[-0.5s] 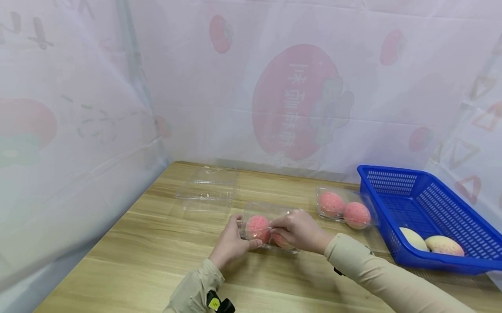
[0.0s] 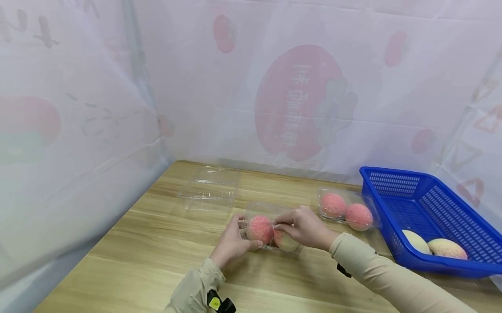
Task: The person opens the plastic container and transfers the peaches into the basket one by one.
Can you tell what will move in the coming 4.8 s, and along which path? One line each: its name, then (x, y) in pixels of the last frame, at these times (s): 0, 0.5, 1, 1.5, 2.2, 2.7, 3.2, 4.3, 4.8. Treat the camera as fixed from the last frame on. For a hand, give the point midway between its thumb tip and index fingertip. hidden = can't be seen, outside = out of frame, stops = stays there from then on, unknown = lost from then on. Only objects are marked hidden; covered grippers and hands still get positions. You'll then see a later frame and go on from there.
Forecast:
right hand: (267, 227) (269, 221) (270, 210) (271, 199) (273, 182) (279, 181) (284, 204) (282, 222) (280, 224)

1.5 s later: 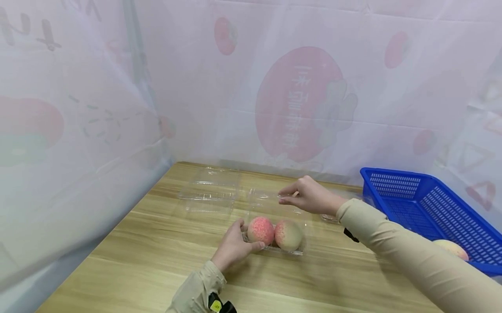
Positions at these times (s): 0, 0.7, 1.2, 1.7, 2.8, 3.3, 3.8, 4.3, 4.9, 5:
right hand: (271, 200) (274, 183) (280, 182) (285, 205) (283, 223) (281, 225) (278, 231) stops

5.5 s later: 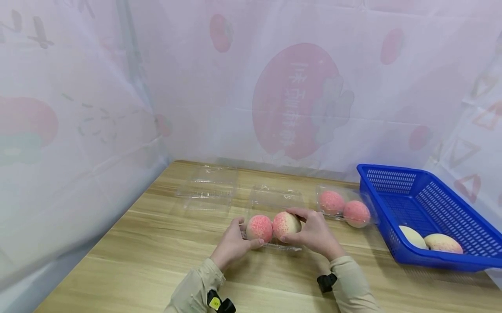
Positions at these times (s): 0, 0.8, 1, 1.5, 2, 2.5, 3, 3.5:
pink and cream peach: (286, 226) (288, 223) (288, 222) (292, 219) (292, 218) (292, 218) (301, 211) hidden
right hand: (275, 223) (279, 219) (280, 217) (284, 216) (285, 215) (285, 215) (296, 207) unknown

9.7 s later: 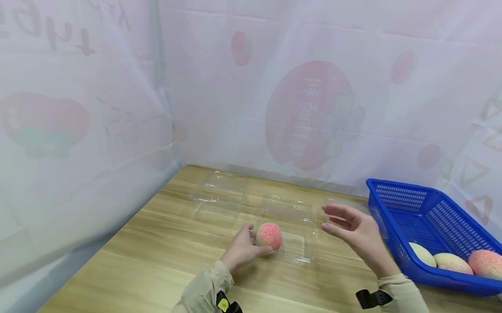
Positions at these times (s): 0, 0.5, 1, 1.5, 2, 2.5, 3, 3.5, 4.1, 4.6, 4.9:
right hand: (318, 215) (285, 216) (274, 222) (271, 227) (268, 228) (264, 229) (259, 231) stops

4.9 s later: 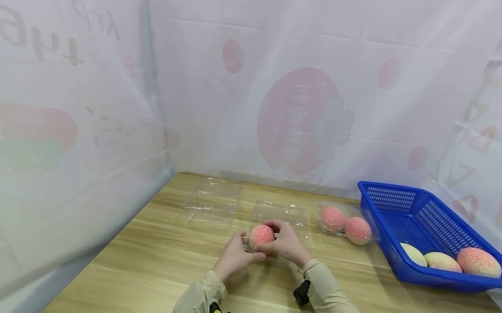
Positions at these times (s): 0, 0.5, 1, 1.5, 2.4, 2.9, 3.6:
pink and cream peach: (262, 238) (267, 233) (272, 228) (280, 225) (295, 225) (316, 222) hidden
right hand: (252, 234) (256, 230) (263, 224) (271, 221) (289, 220) (310, 216) unknown

